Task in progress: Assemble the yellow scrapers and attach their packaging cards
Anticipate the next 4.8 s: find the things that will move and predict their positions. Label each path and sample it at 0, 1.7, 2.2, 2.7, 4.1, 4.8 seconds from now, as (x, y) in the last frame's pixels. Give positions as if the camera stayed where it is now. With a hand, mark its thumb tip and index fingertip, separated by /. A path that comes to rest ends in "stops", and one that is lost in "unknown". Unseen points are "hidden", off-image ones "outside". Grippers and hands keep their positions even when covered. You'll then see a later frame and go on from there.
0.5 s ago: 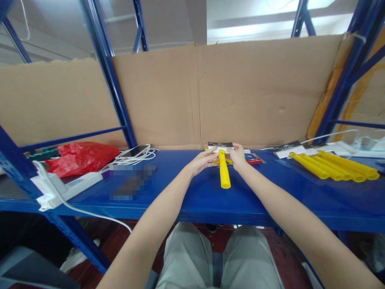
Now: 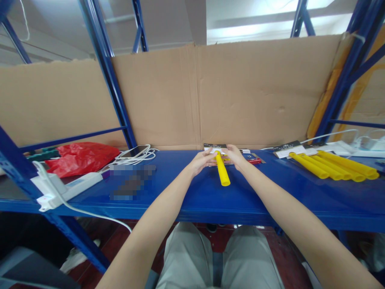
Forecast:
yellow scraper with packaging card: (221, 165) (286, 153) (286, 157) (286, 161) (290, 164) (290, 164)
yellow T-shaped scraper handle: hidden (213, 156) (213, 156) (213, 156) (210, 157) (201, 158)
left hand: (217, 155)/(218, 148) (214, 150)/(215, 147) (214, 151)/(217, 150) (215, 152)/(217, 150) (212, 163)/(212, 161) (199, 157)/(195, 158)
right hand: (222, 150)/(224, 144) (276, 149)/(273, 148) unknown

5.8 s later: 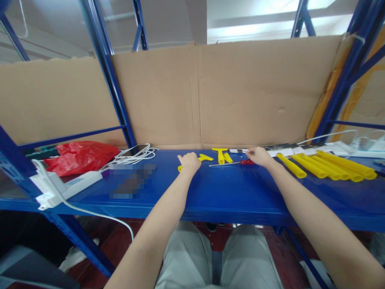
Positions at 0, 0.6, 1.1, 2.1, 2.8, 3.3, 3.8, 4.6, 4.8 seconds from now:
metal scraper blade: hidden hidden hidden hidden hidden hidden (255, 155) (221, 158) (221, 158)
red-handled screwdriver: (243, 162) (243, 162) (243, 162) (253, 166) (256, 164) stops
left hand: (196, 159)/(194, 159) (199, 163)/(202, 158) (201, 162)/(203, 155) (207, 162)/(208, 158) (207, 162)/(209, 159) (208, 162)/(209, 160) (209, 161)/(210, 159) (212, 162)/(214, 160) (213, 161)/(215, 160)
right hand: (248, 153)/(246, 157) (252, 157)/(249, 161) (261, 161)/(258, 165) (254, 155)/(260, 158) (251, 154)/(262, 156) (252, 153)/(259, 156) (254, 149)/(257, 151) (226, 159)/(227, 162) (226, 159)/(227, 163)

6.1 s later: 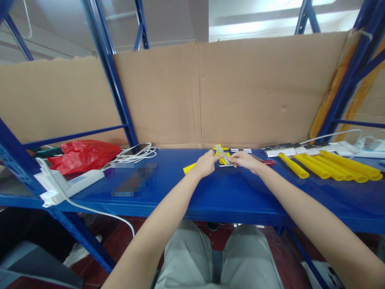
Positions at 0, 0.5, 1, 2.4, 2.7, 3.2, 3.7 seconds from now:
metal scraper blade: (223, 155) (222, 155) (224, 154) (225, 154) (224, 154) (226, 156) (234, 162)
left hand: (214, 160)/(224, 154) (215, 160)/(223, 155) (214, 160)/(222, 152) (217, 161)/(225, 156) (217, 161)/(225, 156) (219, 162)/(226, 156) (224, 165)/(232, 159)

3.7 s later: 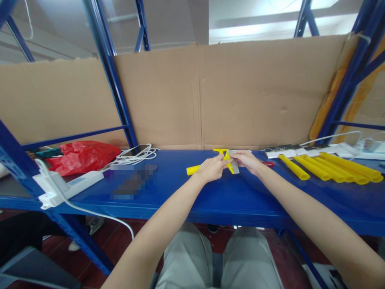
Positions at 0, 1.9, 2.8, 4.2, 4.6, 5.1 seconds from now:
metal scraper blade: (234, 163) (227, 159) (224, 160) hidden hidden hidden
small yellow clamp plate: hidden (234, 156) (241, 149) (223, 161) stops
left hand: (224, 166)/(232, 160) (219, 165)/(222, 160) (219, 165)/(223, 159) (218, 167)/(220, 150) (218, 166)/(219, 151) (218, 165)/(220, 162)
right hand: (230, 155)/(231, 158) (232, 159)/(232, 157) (241, 143)/(238, 145) (223, 157)/(226, 161) stops

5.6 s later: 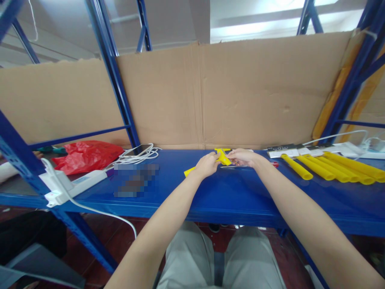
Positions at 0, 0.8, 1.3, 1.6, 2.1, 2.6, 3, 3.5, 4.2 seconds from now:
yellow T-shaped scraper handle: (203, 166) (202, 166) (202, 167) (201, 167) (196, 158) (204, 166) (207, 172) stops
small yellow clamp plate: (223, 157) (223, 158) (224, 160) (222, 160) (207, 144) (205, 147) (211, 155) stops
left hand: (218, 162)/(220, 157) (219, 162)/(222, 157) (218, 164)/(220, 158) (215, 162)/(217, 158) (207, 146)/(207, 147) (209, 150)/(209, 150) (217, 160)/(218, 158) stops
right hand: (222, 157)/(228, 158) (223, 160)/(226, 159) (221, 163)/(227, 163) (220, 164)/(226, 164) (248, 152)/(246, 154) unknown

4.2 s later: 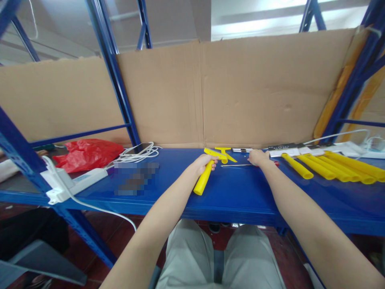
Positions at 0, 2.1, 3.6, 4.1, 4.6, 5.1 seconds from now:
yellow T-shaped scraper handle: (206, 172) hidden (199, 169) stops
small yellow clamp plate: (212, 153) hidden (205, 155) stops
right hand: (249, 158)/(248, 156) (219, 154)/(221, 156) (238, 145)/(239, 141) (260, 167)/(260, 166) (254, 170)/(258, 167) (247, 165)/(249, 163)

